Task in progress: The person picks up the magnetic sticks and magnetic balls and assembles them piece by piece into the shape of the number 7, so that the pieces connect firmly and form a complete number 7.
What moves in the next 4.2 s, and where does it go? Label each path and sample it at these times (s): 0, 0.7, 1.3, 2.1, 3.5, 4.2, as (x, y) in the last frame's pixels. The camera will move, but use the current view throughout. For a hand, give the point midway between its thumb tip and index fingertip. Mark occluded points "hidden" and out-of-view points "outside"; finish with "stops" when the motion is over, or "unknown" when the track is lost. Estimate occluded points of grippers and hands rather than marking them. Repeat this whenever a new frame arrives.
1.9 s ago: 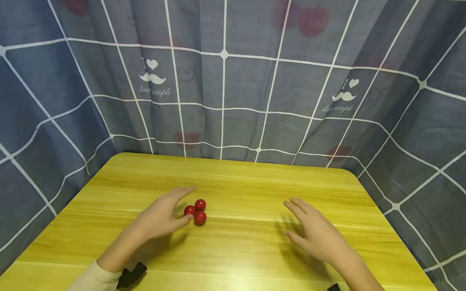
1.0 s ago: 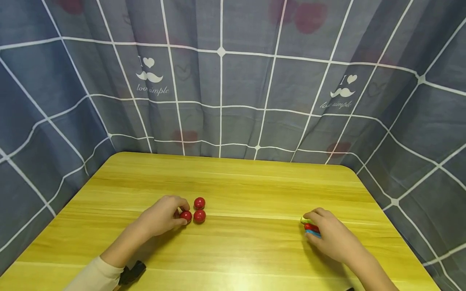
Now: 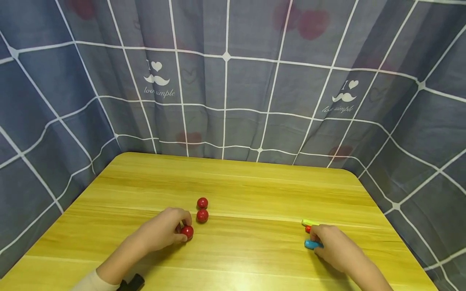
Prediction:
red magnetic ball: (187, 233) (197, 239) (206, 244) (211, 245) stops
blue magnetic stick: (314, 245) (303, 245) (291, 246) (264, 246) (238, 247) (230, 247)
left hand: (186, 237) (196, 244) (205, 250) (210, 250) stops
right hand: (311, 251) (299, 249) (286, 250) (262, 250) (235, 252) (229, 253)

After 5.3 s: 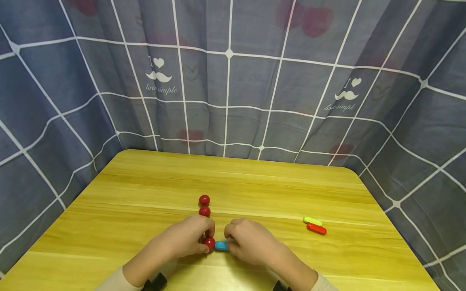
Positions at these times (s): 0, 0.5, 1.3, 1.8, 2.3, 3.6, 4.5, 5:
red magnetic ball: (205, 212) (205, 212) (204, 213) (210, 215) (220, 223) (244, 237) (241, 240) (241, 240)
right hand: (225, 246) (224, 227) (203, 214) (208, 220) (217, 225) (240, 241) (238, 244) (264, 237)

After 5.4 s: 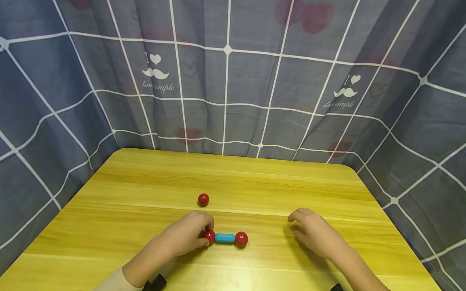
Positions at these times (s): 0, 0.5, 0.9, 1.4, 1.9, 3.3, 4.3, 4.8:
red magnetic stick: (315, 226) (315, 226) (316, 226) (315, 231) (310, 237) (275, 249) (241, 269) (237, 258)
right hand: (290, 229) (310, 229) (314, 232) (315, 237) (310, 244) (274, 258) (240, 274) (237, 261)

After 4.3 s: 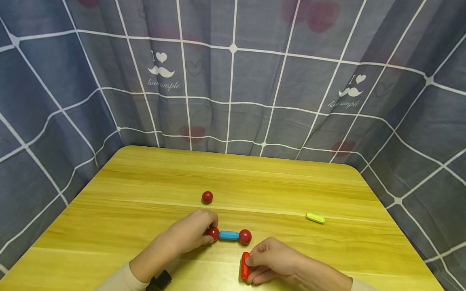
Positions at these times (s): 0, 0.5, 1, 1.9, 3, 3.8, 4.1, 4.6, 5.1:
red magnetic stick: (245, 266) (241, 254) stops
yellow-green magnetic stick: (315, 218) (315, 218) (315, 218) (315, 218) (314, 217) (311, 222) (310, 225) (309, 228) (308, 231)
right hand: (244, 270) (241, 258) (242, 258) (271, 239) (313, 220) (310, 227) (310, 229) (308, 234) (307, 237)

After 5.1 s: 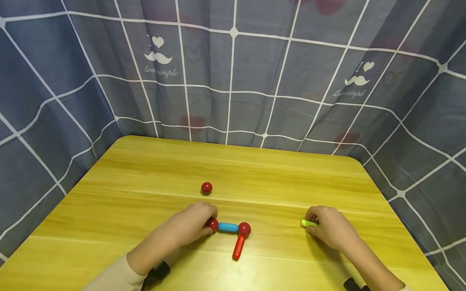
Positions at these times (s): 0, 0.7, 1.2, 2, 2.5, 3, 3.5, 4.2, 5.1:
yellow-green magnetic stick: (308, 224) (299, 229) (284, 238) (260, 260) (254, 269) (248, 273) (237, 273) (231, 271) (232, 272)
right hand: (307, 229) (297, 233) (283, 243) (257, 265) (252, 274) (247, 280) (240, 282) (242, 277) (236, 265)

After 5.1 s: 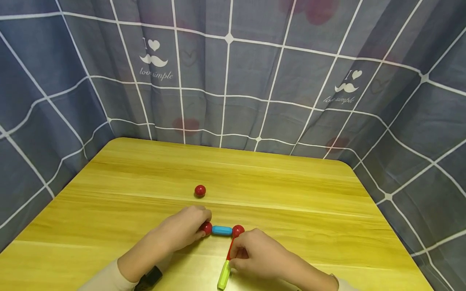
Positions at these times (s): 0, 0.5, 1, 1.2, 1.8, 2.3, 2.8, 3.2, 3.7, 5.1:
red magnetic ball: (200, 191) (200, 191) (200, 191) (200, 191) (200, 191) (200, 191) (200, 191) (200, 191) (200, 191) (195, 205)
yellow-green magnetic stick: (224, 275) (218, 275) (213, 275) (211, 280) (212, 280) (214, 279) (214, 275) (219, 268) (225, 273) (235, 274)
left hand: (204, 233) (203, 234) (203, 234) (204, 234) (205, 243) (210, 275) (211, 284) (214, 279) (220, 274) (197, 209)
right hand: (228, 267) (220, 273) (209, 285) (207, 288) (225, 260) (228, 255) (228, 257) (227, 258) (230, 256) (233, 270)

